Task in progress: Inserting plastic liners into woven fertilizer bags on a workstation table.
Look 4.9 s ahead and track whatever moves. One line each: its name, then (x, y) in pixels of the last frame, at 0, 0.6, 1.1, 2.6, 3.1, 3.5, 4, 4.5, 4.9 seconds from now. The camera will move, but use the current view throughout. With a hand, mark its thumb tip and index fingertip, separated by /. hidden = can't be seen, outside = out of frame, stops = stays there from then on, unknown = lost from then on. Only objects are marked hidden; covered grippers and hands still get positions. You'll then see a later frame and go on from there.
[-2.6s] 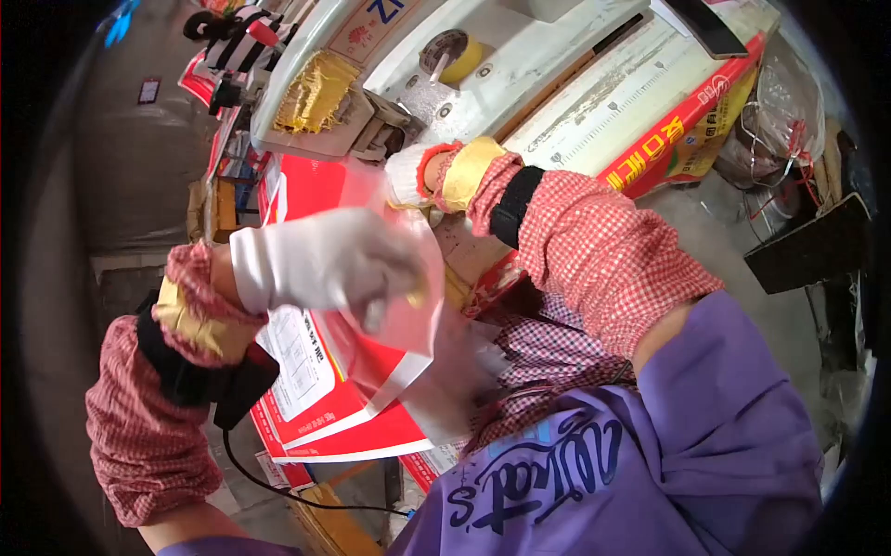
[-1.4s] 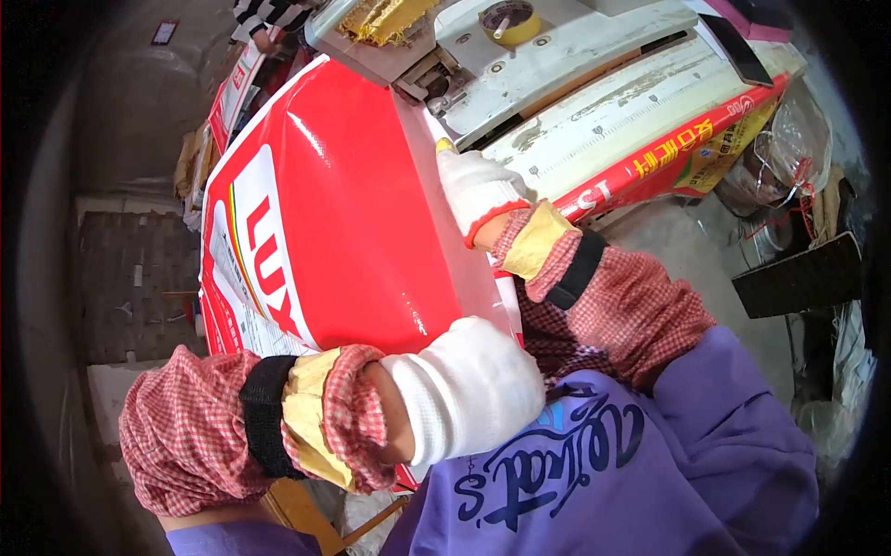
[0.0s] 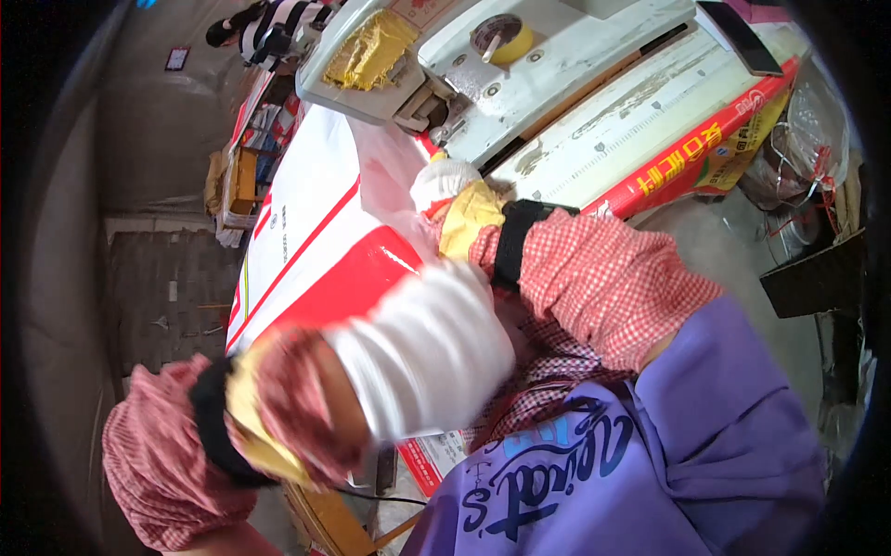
red and white LUXI woven bag with plastic liner: (323, 243) (343, 270) (362, 225) (330, 208) (291, 194) (308, 237) (310, 253) (300, 200) (262, 250)
left hand: (451, 356)/(422, 348) (523, 410)/(519, 398) (412, 333)/(410, 327) (404, 339)/(384, 326) (450, 211)/(443, 204) (426, 225)/(435, 206) (472, 356)/(475, 327) (434, 192)/(432, 186) (298, 314)/(300, 311)
right hand: (433, 220)/(440, 218) (439, 193)/(440, 190) (454, 182)/(445, 165) (490, 258)/(497, 235) (457, 233)/(466, 211) (490, 239)/(494, 207) (471, 219)/(499, 211) (437, 185)/(440, 207) (410, 209)/(385, 172)

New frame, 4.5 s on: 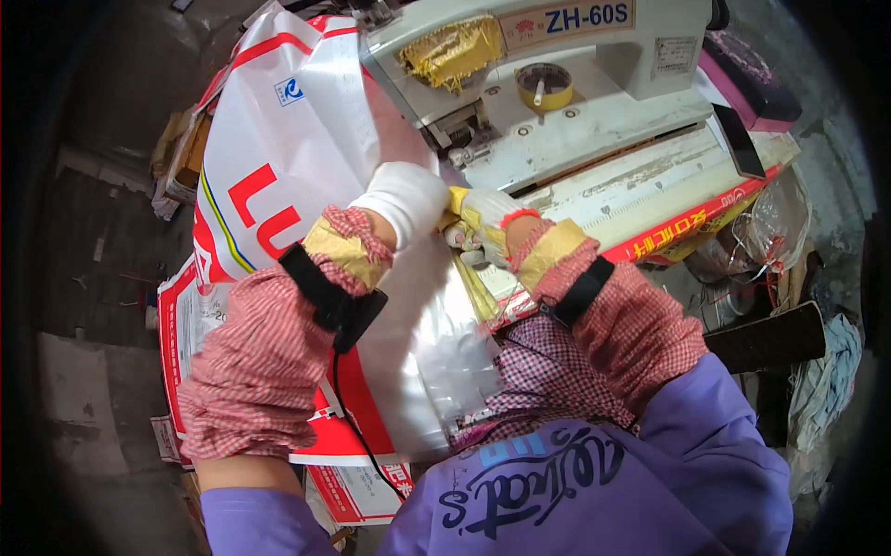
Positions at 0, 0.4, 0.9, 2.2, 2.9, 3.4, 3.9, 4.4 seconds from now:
red and white LUXI woven bag with plastic liner: (285, 181) (226, 230) (254, 355) (283, 408) (281, 418) (294, 393) (274, 455) (262, 447)
left hand: (428, 212)/(426, 205) (263, 313)/(265, 310) (232, 471)/(225, 470) (338, 521)/(353, 504) (366, 547)/(375, 526) (315, 526)/(327, 513) (302, 539)/(316, 527) (312, 535)/(327, 522)
right hand: (441, 207)/(436, 229) (409, 223)/(393, 178) (389, 525)/(376, 522) (436, 349)/(401, 336) (440, 344)/(420, 340) (493, 317)/(469, 303) (415, 322)/(411, 299) (381, 307)/(377, 289)

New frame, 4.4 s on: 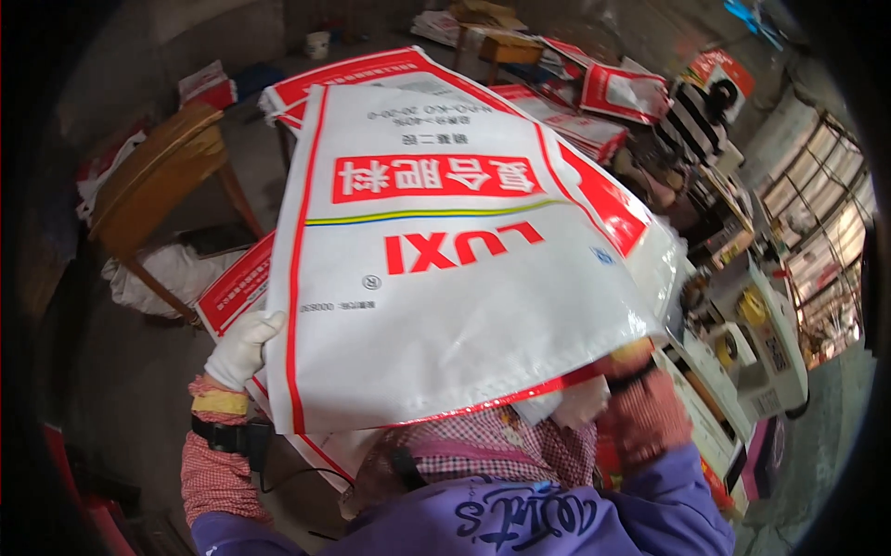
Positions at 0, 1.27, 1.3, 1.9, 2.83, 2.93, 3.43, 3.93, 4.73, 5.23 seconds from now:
red and white LUXI woven bag with plastic liner: (445, 229) (266, 330) (269, 330) (318, 356) (349, 337) stops
red and white LUXI woven bag with plastic liner: (599, 202) (599, 202) (599, 202) (599, 202) (599, 202) (599, 202) (505, 197) (496, 197) (498, 191) (496, 177)
left hand: (282, 313)/(303, 325) (228, 465)/(233, 469) (238, 466)/(243, 471) (310, 454)/(304, 452) (563, 334)/(565, 313) (566, 319)/(571, 304) (563, 334)/(566, 321) (571, 298)/(557, 302) (543, 267)/(544, 257) (591, 279)/(593, 280)
right hand: (582, 309)/(587, 299) (419, 348)/(415, 345) (422, 349)/(419, 347) (453, 398)/(449, 374) (494, 457)/(479, 430) (505, 457)/(492, 434) (608, 389)/(600, 375) (553, 313)/(549, 318) (527, 278)/(521, 263) (618, 208)/(604, 208)

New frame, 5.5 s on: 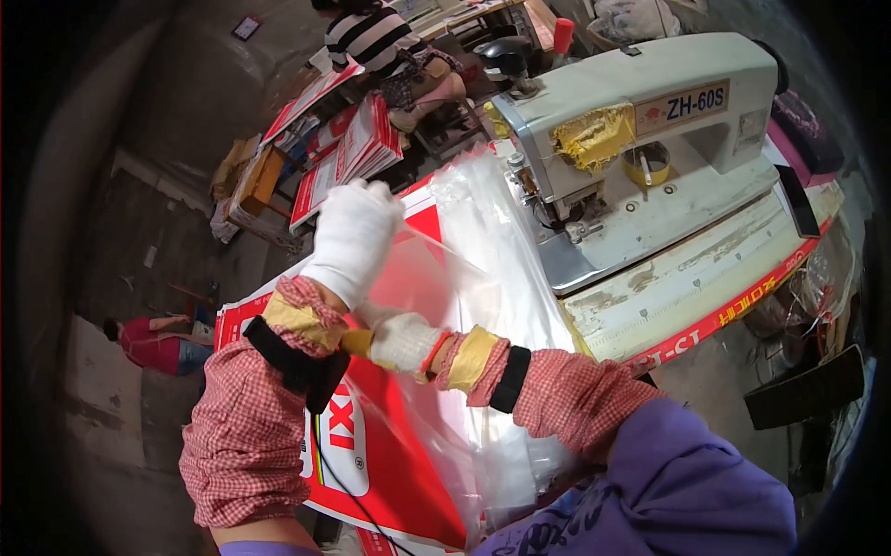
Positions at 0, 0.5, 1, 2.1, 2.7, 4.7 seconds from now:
red and white LUXI woven bag with plastic liner: (355, 410) (360, 408) (342, 389) (398, 406) (457, 406) (399, 323)
left hand: (387, 228)/(385, 211) (359, 198)/(358, 195) (295, 94)/(281, 100) (308, 121)/(295, 122) (499, 206)/(506, 197) (545, 471)/(484, 451)
right hand: (342, 345)/(345, 292) (373, 394)/(368, 368) (476, 493)/(465, 478) (501, 387)/(496, 374) (664, 393)/(648, 387) (541, 270)/(535, 263)

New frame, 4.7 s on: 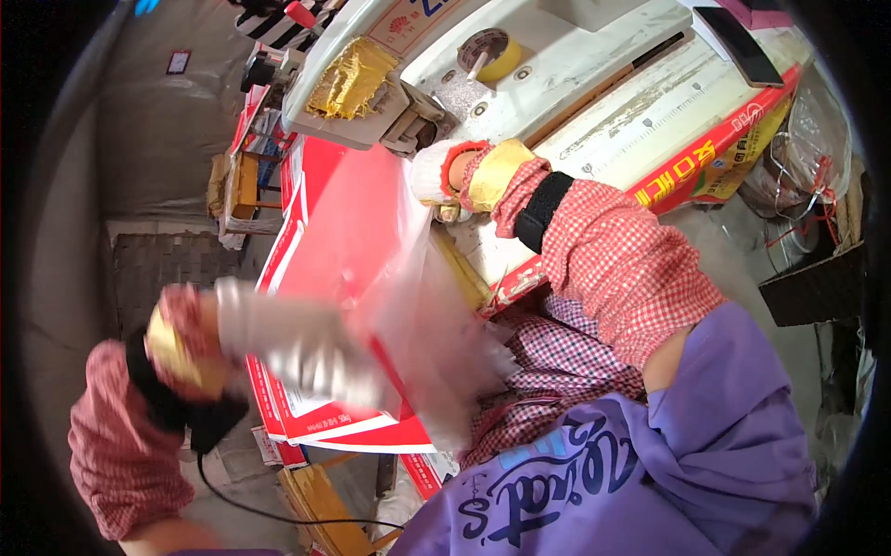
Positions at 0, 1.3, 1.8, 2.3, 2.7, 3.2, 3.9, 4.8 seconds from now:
red and white LUXI woven bag with plastic liner: (348, 278) (308, 297) (323, 273) (312, 238) (347, 272) (338, 269) (332, 289) (295, 236)
left hand: (356, 395)/(325, 379) (409, 433)/(411, 411) (327, 388)/(315, 374) (431, 334)/(447, 306) (346, 292)/(359, 275) (403, 387)/(402, 364) (480, 392)/(478, 375) (447, 281)/(447, 276)
right hand: (436, 197)/(434, 192) (428, 208)/(435, 202) (430, 237)/(434, 234) (423, 226)/(424, 224) (437, 202)/(443, 190) (440, 221)/(440, 191) (445, 237)/(456, 208) (437, 206)/(440, 198)

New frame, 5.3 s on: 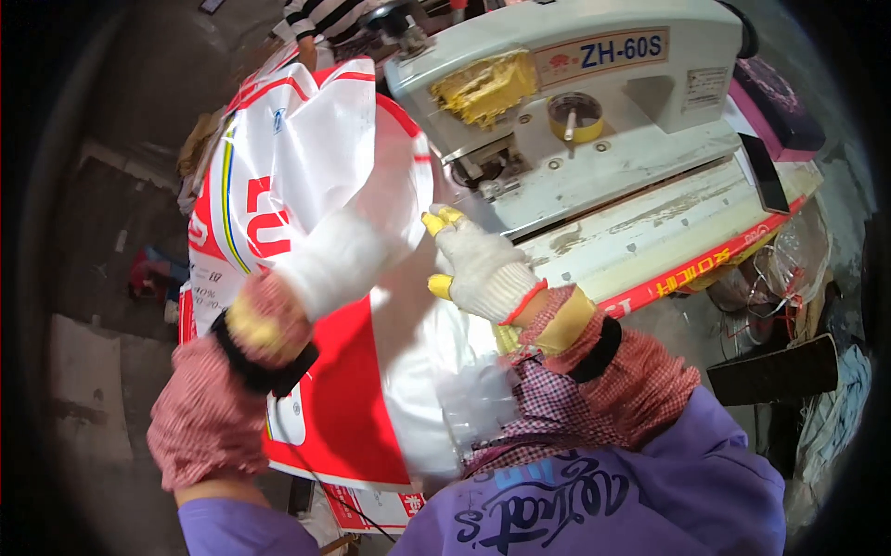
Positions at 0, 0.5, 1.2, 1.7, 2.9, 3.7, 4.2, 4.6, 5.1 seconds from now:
red and white LUXI woven bag with plastic liner: (299, 202) (276, 315) (303, 380) (255, 527) (340, 548) (360, 520) (338, 530) (370, 509) (356, 503)
left hand: (378, 258)/(380, 257) (147, 365)/(139, 346) (320, 501)/(329, 491) outside (511, 541)/(517, 539) (500, 522)/(501, 521) (496, 528)/(497, 529) (496, 521)/(495, 521) (474, 523)/(470, 524)
right hand: (434, 263)/(429, 220) (326, 516)/(316, 501) (458, 257)/(428, 275) (334, 425)/(324, 416) (399, 480)/(406, 461) (434, 440)/(437, 433) (441, 470)/(429, 461) (439, 470)/(432, 462) (436, 497)/(424, 487)

